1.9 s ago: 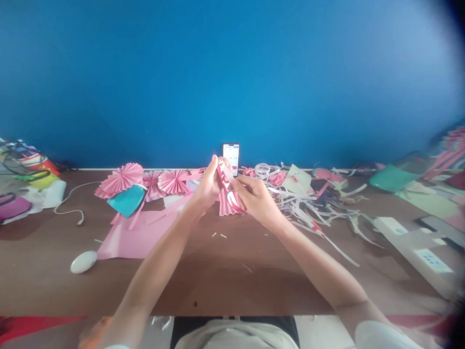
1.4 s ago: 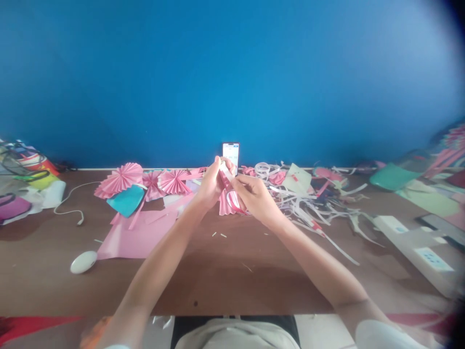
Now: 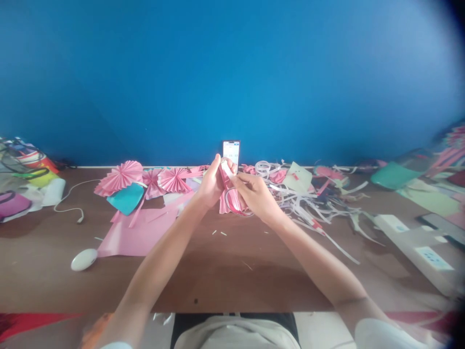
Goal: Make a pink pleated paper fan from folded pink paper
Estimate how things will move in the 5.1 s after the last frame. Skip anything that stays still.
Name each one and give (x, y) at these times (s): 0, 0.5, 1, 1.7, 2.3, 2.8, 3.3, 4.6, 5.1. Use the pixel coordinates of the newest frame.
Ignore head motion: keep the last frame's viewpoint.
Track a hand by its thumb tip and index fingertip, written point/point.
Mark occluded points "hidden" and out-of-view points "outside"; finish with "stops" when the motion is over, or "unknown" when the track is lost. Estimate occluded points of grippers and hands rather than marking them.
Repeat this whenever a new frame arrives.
pink pleated paper fan: (227, 175) (227, 176) (227, 177) (229, 180) (221, 176) (215, 175) (212, 174) stops
thin roll of white tape: (240, 200) (240, 200) (242, 200) (243, 199) (251, 195) (248, 192) hidden hidden hidden
left hand: (219, 150)/(230, 170) (216, 149)/(231, 169) (218, 150)/(230, 170) (233, 161)/(235, 172) (202, 145)/(209, 154) (190, 140)/(198, 151) (187, 137)/(196, 151) stops
right hand: (231, 177)/(236, 192) (230, 177)/(236, 192) (231, 176)/(234, 191) (233, 176)/(240, 192) (240, 180)/(232, 180) (237, 183)/(230, 178) (231, 188)/(227, 177) stops

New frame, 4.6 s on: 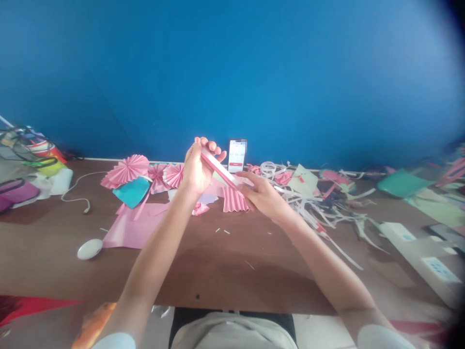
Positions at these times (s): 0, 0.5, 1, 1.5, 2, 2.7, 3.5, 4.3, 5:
pink pleated paper fan: (220, 171) (220, 170) (219, 171) (217, 153) (205, 149) (200, 153) (197, 155) (209, 163) (216, 163)
left hand: (199, 132)/(205, 147) (198, 132)/(204, 145) (197, 132)/(203, 141) (230, 151)/(228, 139) (211, 141)/(221, 155) (191, 141)/(212, 158) (184, 138)/(207, 161) (246, 170)/(240, 169) (248, 172)/(249, 174)
right hand: (239, 186)/(233, 175) (237, 185)/(232, 175) (234, 191)/(227, 173) (237, 184)/(229, 172) (237, 184)/(230, 170) (236, 186)/(233, 184) (232, 188)/(224, 178) (252, 172)/(244, 172) (253, 176)/(251, 184)

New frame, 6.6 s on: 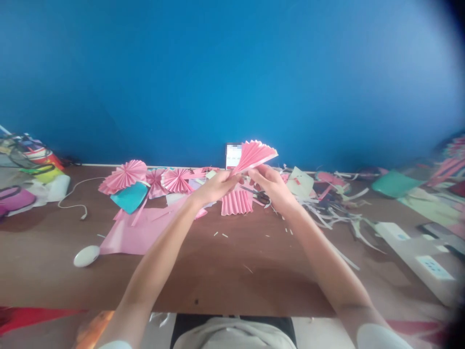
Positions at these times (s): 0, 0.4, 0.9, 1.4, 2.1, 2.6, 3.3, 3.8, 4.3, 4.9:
pink pleated paper fan: (253, 157) (257, 167) (249, 182) (250, 178) (244, 162) (229, 163) (230, 164) (219, 156) (213, 154) (225, 156)
thin roll of white tape: hidden (244, 176) (256, 170) (265, 168) (264, 174) (255, 173) (255, 176) (250, 179) (247, 187) (229, 230)
left hand: (245, 176)/(242, 187) (249, 190)/(244, 210) (244, 197)/(246, 218) (240, 198)/(248, 197) (245, 172)/(242, 177) (246, 168)/(238, 176) (244, 168)/(236, 179) (233, 158)/(229, 168) (221, 162)/(216, 155) (227, 160)/(226, 163)
right hand: (249, 172)/(245, 175) (255, 170)/(253, 173) (264, 163)/(262, 159) (268, 160)/(269, 158) (268, 161)/(261, 156) (251, 173)/(251, 157) (248, 175)/(245, 163) (241, 180)/(239, 180) (235, 190)/(231, 189) (220, 245)/(211, 246)

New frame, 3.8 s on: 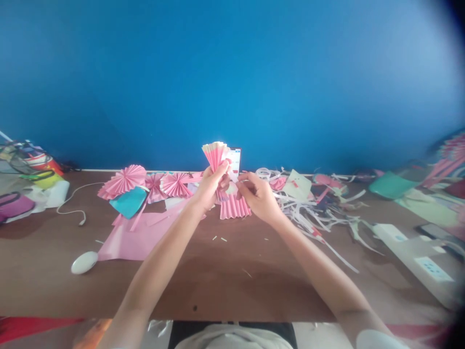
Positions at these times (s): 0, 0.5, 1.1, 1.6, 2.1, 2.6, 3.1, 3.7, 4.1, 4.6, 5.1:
pink pleated paper fan: (217, 162) (211, 159) (222, 162) (226, 171) (233, 184) (243, 204) (244, 209) (239, 205) (239, 208) (239, 207) (236, 203)
thin roll of white tape: (246, 184) (244, 191) (228, 234) (223, 244) stops
left hand: (230, 163)/(227, 173) (219, 167)/(214, 160) (224, 165)/(224, 168) (230, 173)/(227, 173) (244, 183)/(245, 184) (248, 184)/(252, 182) (245, 178)/(252, 178) (240, 181)/(246, 174) (241, 180)/(248, 178) (240, 181)/(248, 177) (239, 176)/(244, 172)
right hand: (238, 184)/(237, 185) (233, 195)/(229, 193) (219, 250)/(210, 251) (231, 198)/(225, 195) (250, 179)/(245, 175) (251, 178)/(251, 164) (251, 180)/(252, 163) (247, 183)/(247, 166) (247, 183)/(245, 166) stops

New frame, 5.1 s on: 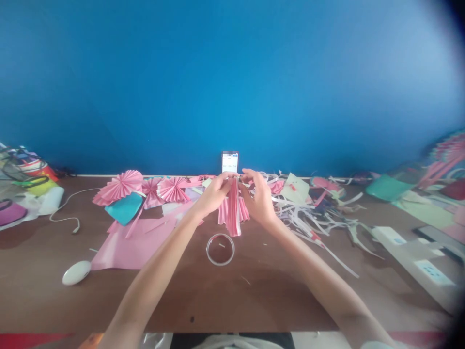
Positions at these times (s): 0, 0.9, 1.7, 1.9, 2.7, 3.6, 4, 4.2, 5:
right hand: (244, 185)/(240, 172) (246, 185)/(238, 179) (245, 185)/(239, 181) (243, 187)/(236, 184) (240, 185)/(238, 190) (240, 190)/(234, 190) (240, 194)/(234, 192) (240, 195)/(234, 193) (241, 184)/(249, 172)

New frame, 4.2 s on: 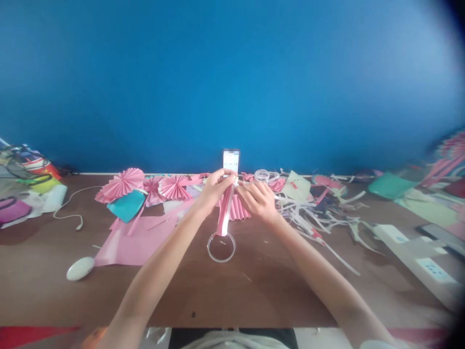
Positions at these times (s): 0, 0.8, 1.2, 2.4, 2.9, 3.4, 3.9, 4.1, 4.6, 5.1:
pink pleated paper fan: (225, 207) (227, 206) (230, 197) (234, 202) (231, 201) (234, 183) stops
left hand: (237, 177)/(237, 178) (240, 177)/(244, 179) (228, 170)/(225, 170) (244, 197)/(247, 201) (248, 190)/(246, 201) (238, 173)/(243, 185) (247, 183)/(249, 186) (244, 178)/(251, 186) (243, 176)/(250, 179) (243, 177)/(250, 180)
right hand: (241, 193)/(234, 191) (241, 182)/(249, 170) (235, 183)/(230, 182) (241, 183)/(247, 171) (246, 180)/(249, 171) (252, 177)/(255, 164) (248, 180)/(242, 172) (249, 181)/(241, 172) (248, 181)/(242, 168) (248, 182)/(245, 165)

